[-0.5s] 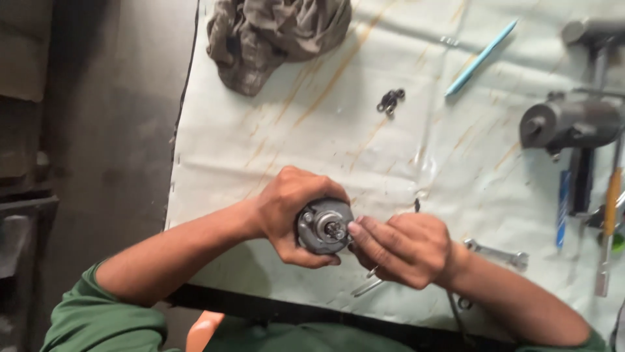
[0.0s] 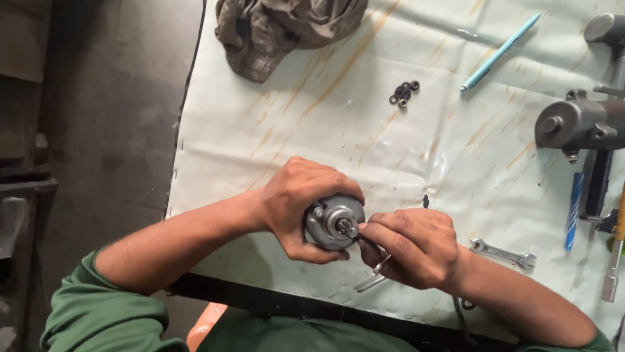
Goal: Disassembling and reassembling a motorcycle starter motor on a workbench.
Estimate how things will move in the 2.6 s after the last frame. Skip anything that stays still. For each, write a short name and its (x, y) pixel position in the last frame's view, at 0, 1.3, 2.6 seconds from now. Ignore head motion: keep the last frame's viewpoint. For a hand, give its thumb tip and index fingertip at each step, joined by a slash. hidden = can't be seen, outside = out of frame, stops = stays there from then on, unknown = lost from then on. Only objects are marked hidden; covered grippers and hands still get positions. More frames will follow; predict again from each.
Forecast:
grey cylindrical starter motor with splined shaft: (334, 223) (352, 236) (360, 191)
small silver spanner: (378, 260) (355, 255) (480, 224)
left hand: (342, 252)/(356, 200) (352, 258)/(364, 216) (374, 239)/(350, 154)
right hand: (365, 233)/(367, 223) (336, 242)/(337, 235) (435, 224)/(443, 190)

